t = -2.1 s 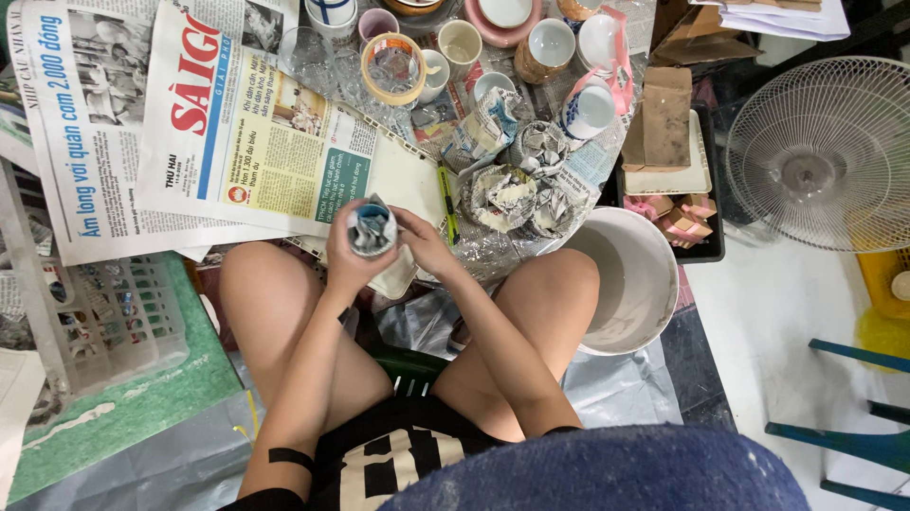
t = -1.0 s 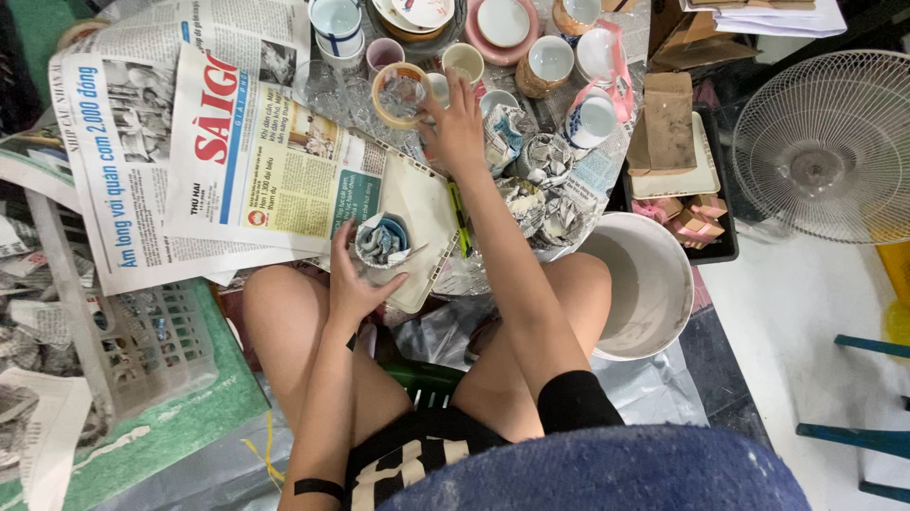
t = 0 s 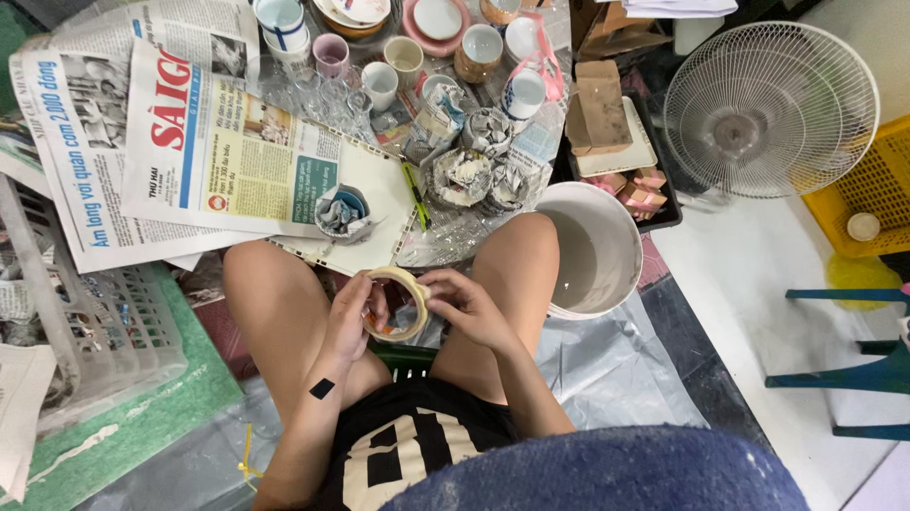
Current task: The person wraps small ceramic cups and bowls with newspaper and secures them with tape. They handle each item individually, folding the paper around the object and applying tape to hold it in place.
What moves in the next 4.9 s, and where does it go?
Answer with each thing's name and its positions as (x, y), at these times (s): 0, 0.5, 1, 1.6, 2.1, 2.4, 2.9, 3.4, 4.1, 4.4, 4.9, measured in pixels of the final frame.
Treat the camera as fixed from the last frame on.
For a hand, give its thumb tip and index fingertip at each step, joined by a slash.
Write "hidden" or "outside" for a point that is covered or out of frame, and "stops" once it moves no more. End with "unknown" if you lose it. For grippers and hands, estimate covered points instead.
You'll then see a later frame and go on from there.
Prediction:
blue cup wrapped in newspaper: (343, 213) (343, 213) (343, 213) (343, 213) (343, 213) (343, 213) (339, 213) (352, 248) (370, 256) stops
roll of masking tape: (394, 304) (406, 298) (390, 291) (397, 333) (227, 191) (239, 208) (246, 206) stops
strip of masking tape: hidden hidden hidden (403, 310) (430, 229) (433, 235) (411, 242) (411, 238) (412, 246) (410, 248) (399, 255)
left hand: (364, 279)/(385, 283) (434, 340)/(397, 268) (413, 308)/(384, 270) (389, 304)/(397, 306) (254, 187)/(238, 170) (282, 169)/(265, 151) (365, 233)/(310, 189) (358, 250)/(352, 237) (382, 264)/(375, 243) (377, 261)/(357, 236) (381, 262)/(363, 238)
right hand: (427, 304)/(419, 279) (427, 289)/(428, 281) (413, 314)/(421, 310) (406, 324)/(404, 324) (424, 236)/(431, 222) (426, 243)/(435, 224) (416, 244)/(417, 236) (406, 254)/(418, 229) (397, 260)/(423, 223) (394, 261)/(417, 224) (395, 260)/(397, 240)

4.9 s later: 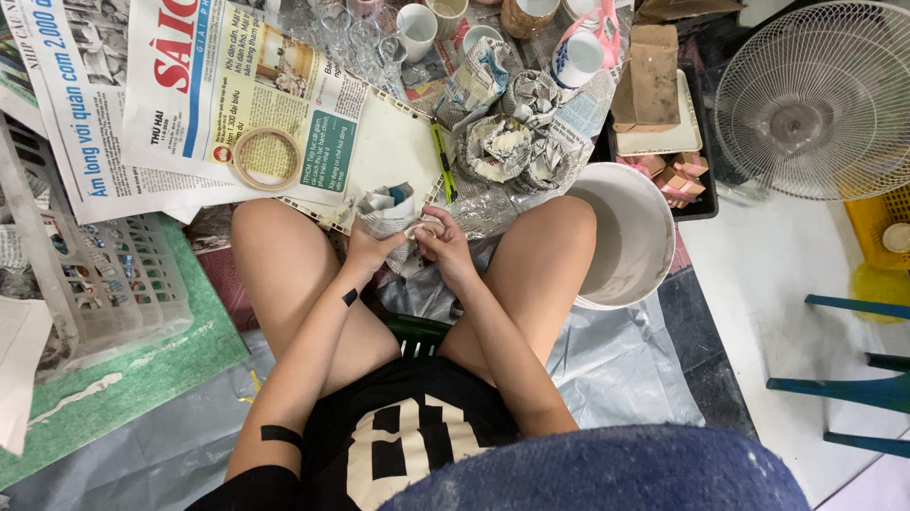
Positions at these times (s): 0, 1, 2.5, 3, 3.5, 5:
blue cup wrapped in newspaper: (390, 221) (393, 224) (395, 239) (373, 215) (381, 219) (371, 184)
left hand: (405, 232)/(388, 204) (410, 241)/(389, 204) (397, 243)/(401, 220) (361, 205)/(381, 201) (382, 215)/(387, 205) (355, 193)/(317, 157)
right hand: (420, 232)/(424, 210) (415, 234)/(430, 210) (423, 225)/(419, 229) (402, 264)/(396, 246) (402, 252)/(411, 238) (428, 195)/(442, 169)

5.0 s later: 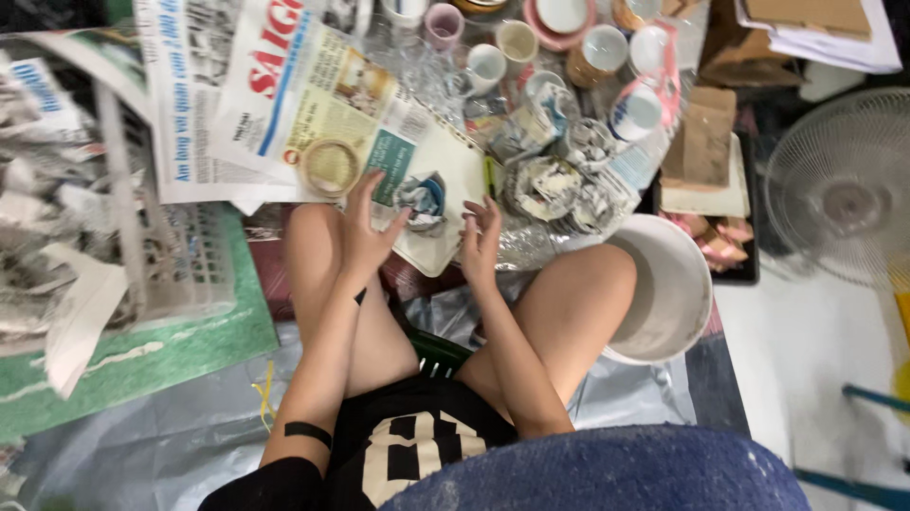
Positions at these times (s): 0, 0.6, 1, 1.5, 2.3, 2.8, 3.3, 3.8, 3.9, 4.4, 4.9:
blue cup wrapped in newspaper: (421, 202) (419, 206) (419, 211) (406, 292) (406, 292) (421, 256) (421, 245) stops
small scrap of newspaper: hidden hidden hidden hidden (415, 241) (468, 214) (444, 213) (441, 211) (435, 211) (431, 213) (428, 214)
left hand: (404, 208)/(377, 171) (416, 198)/(415, 174) (413, 195)/(417, 181) (167, 272)/(116, 265) (410, 243)/(400, 223) (444, 240)/(426, 200) (440, 237)/(425, 203) (443, 240)/(422, 201) (442, 239)/(422, 205) (440, 231)/(405, 189) (423, 225)/(417, 198)
right hand: (469, 218)/(485, 196) (420, 231)/(441, 186) (418, 233)/(427, 197) (465, 246)/(484, 218) (421, 272)/(416, 253) (470, 213)/(459, 214) (444, 212)/(441, 211) (444, 219)/(454, 184) (441, 216)/(430, 198) (430, 226)/(416, 206) (435, 226)/(434, 198)

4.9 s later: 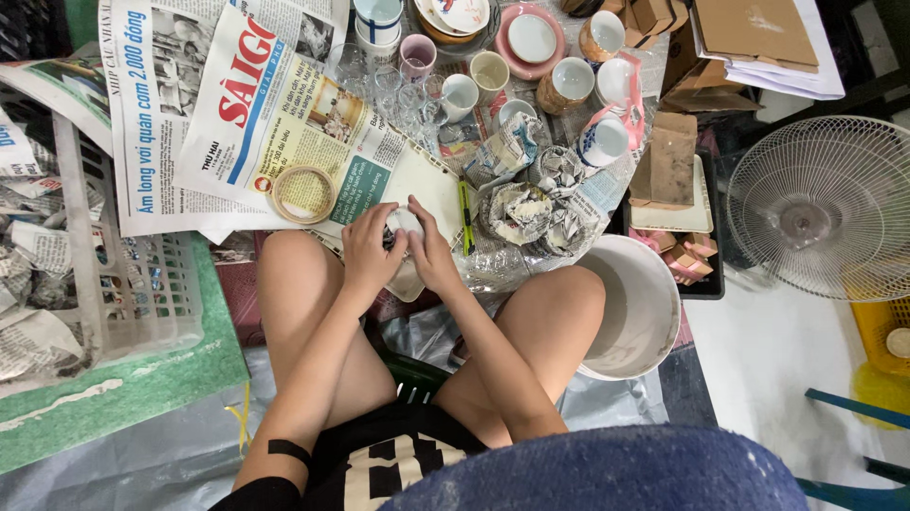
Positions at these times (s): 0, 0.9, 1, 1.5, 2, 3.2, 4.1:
small scrap of newspaper: (405, 221) (412, 233) (410, 230) (409, 234) (405, 233) (393, 231) (383, 235)
left hand: (401, 232)/(394, 206) (401, 227)/(408, 207) (403, 226)/(409, 207) (399, 213)/(399, 212) (391, 216)/(399, 206) (385, 225)/(386, 209) (382, 251)/(367, 229)
right hand: (413, 233)/(412, 206) (426, 222)/(413, 216) (423, 220)/(411, 217) (420, 222)/(411, 225) (420, 230)/(414, 221) (412, 245)/(409, 226) (409, 238)/(397, 216)

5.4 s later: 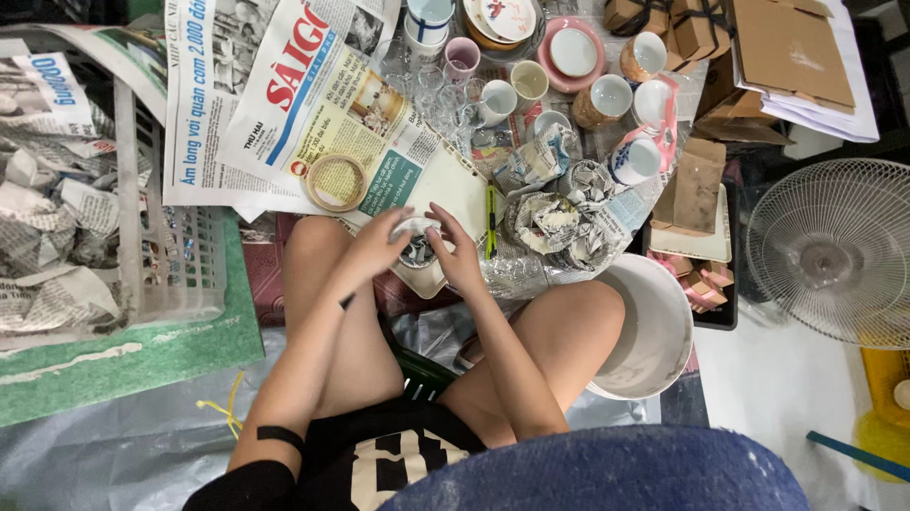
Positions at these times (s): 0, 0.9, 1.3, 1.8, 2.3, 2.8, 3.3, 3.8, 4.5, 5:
roll of masking tape: (336, 182) (336, 182) (328, 179) (337, 184) (412, 256) (416, 276) (414, 302) (404, 344) (330, 189) (319, 141)
small scrap of newspaper: (415, 224) (397, 196) stops
strip of masking tape: hidden hidden hidden hidden hidden hidden hidden hidden (554, 223) (534, 226)
left hand: (411, 230)/(409, 205) (378, 219)/(380, 186) (358, 187)/(342, 171) (343, 197)/(331, 180) (435, 280)/(419, 240) (422, 289)/(404, 250) (421, 311)/(416, 274) (429, 314)/(444, 323) (308, 143)/(291, 131) (396, 193)/(392, 166)
right hand: (429, 234)/(433, 208) (448, 222)/(446, 205) (448, 221)/(447, 206) (435, 228)/(439, 212) (430, 247)/(424, 241) (415, 264)/(413, 256) (453, 292)/(453, 288) (435, 307)/(446, 304) (545, 226)/(575, 213) (520, 234)/(545, 215)

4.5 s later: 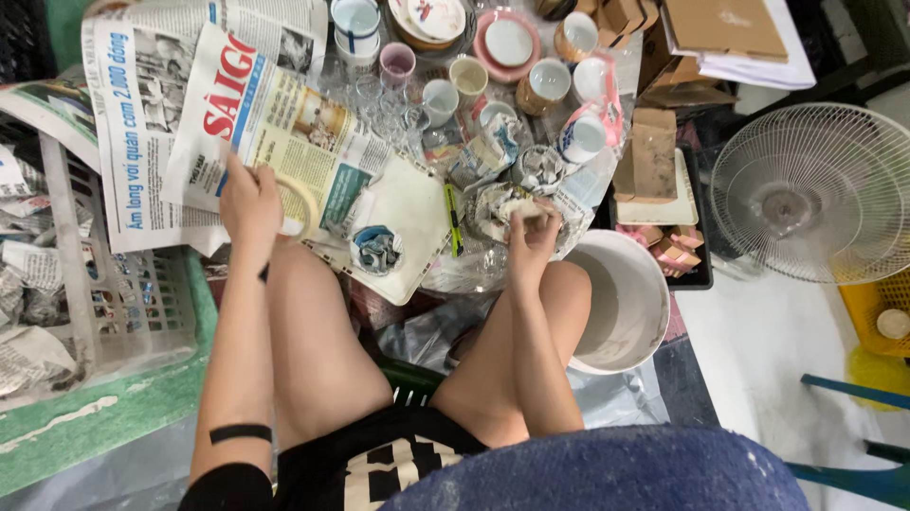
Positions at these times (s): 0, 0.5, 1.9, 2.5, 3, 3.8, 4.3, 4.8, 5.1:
roll of masking tape: (290, 207) (271, 161) stops
small scrap of newspaper: (365, 204) (361, 201) (376, 230) (379, 236) (383, 235) hidden hidden hidden hidden
strip of masking tape: (522, 210) (505, 215) (416, 220) (400, 213) (407, 213) (388, 228) (385, 236) (392, 235) (395, 237)
left hand: (262, 164)/(243, 154) (362, 201)/(355, 174) (368, 242)/(370, 216) (378, 259)/(377, 241) (371, 250)/(375, 229) (355, 244)/(353, 225) (374, 246)/(372, 248) (376, 243)/(370, 244) (383, 244)/(377, 246)
right hand: (513, 214)/(542, 197) (492, 225)/(513, 203) (390, 253)/(413, 206) (386, 246)/(399, 206) (404, 233)/(417, 207) (386, 245)/(395, 218) (385, 248)/(390, 221) (407, 227)/(423, 199) (393, 251)/(404, 226)

